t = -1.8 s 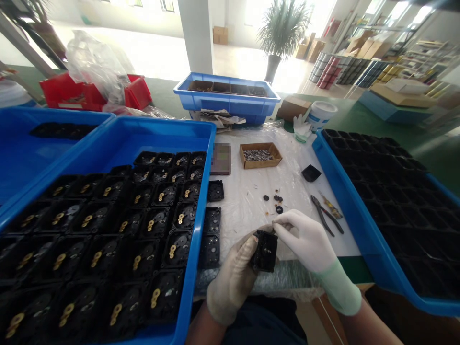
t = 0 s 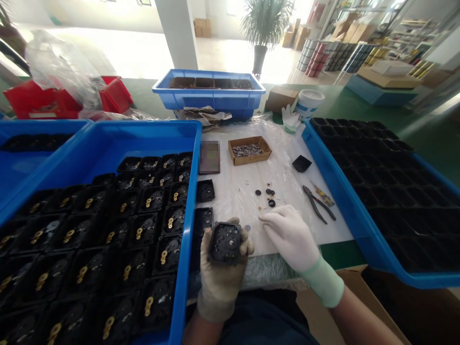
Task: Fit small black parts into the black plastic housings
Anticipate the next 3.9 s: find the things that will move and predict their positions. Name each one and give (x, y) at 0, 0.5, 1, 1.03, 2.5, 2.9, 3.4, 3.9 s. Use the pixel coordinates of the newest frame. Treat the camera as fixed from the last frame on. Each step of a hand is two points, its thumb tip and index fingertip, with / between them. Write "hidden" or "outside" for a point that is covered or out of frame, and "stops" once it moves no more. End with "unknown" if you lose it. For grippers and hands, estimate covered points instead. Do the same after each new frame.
black square plastic housing: (226, 243) (231, 239) (237, 236) (238, 236) (242, 232) (243, 233) stops
metal tweezers: (265, 222) (259, 214) (263, 215) (265, 215) (263, 192) (262, 192) hidden hidden
tiny black gear: (247, 227) (247, 227) (249, 216) (249, 216) hidden hidden hidden hidden
round black gear: (258, 193) (258, 193) (258, 193) (258, 193) (258, 193) (257, 192) (260, 191) (245, 225)
left hand: (212, 230)/(236, 222) (217, 224)/(235, 221) (221, 224)/(235, 218) (222, 224)/(235, 218) (227, 222)/(236, 218) (226, 222)/(238, 218) (229, 221)/(237, 220) (233, 228)/(235, 218)
right hand: (269, 222)/(259, 220) (257, 214)/(253, 213) (259, 215)/(257, 219) (259, 216)/(256, 219) (261, 193)/(259, 194) (260, 194)/(258, 194) (263, 190)/(256, 191) (253, 225)/(247, 222)

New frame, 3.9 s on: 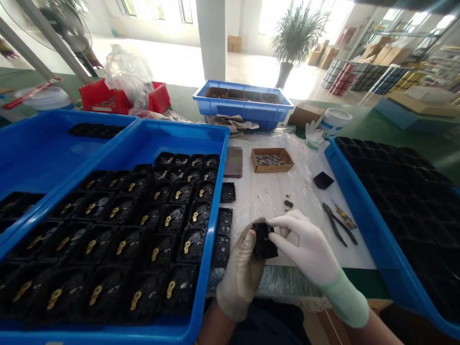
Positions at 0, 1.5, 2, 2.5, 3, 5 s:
metal tweezers: hidden hidden (279, 243) (299, 207) (299, 205) hidden
left hand: (254, 231)/(256, 222) (253, 230)/(266, 224) unknown
right hand: (274, 232)/(269, 228) (275, 239)/(266, 233) (284, 237)/(276, 235) (300, 206)/(295, 209) (298, 204)/(295, 208) (254, 189)/(265, 206)

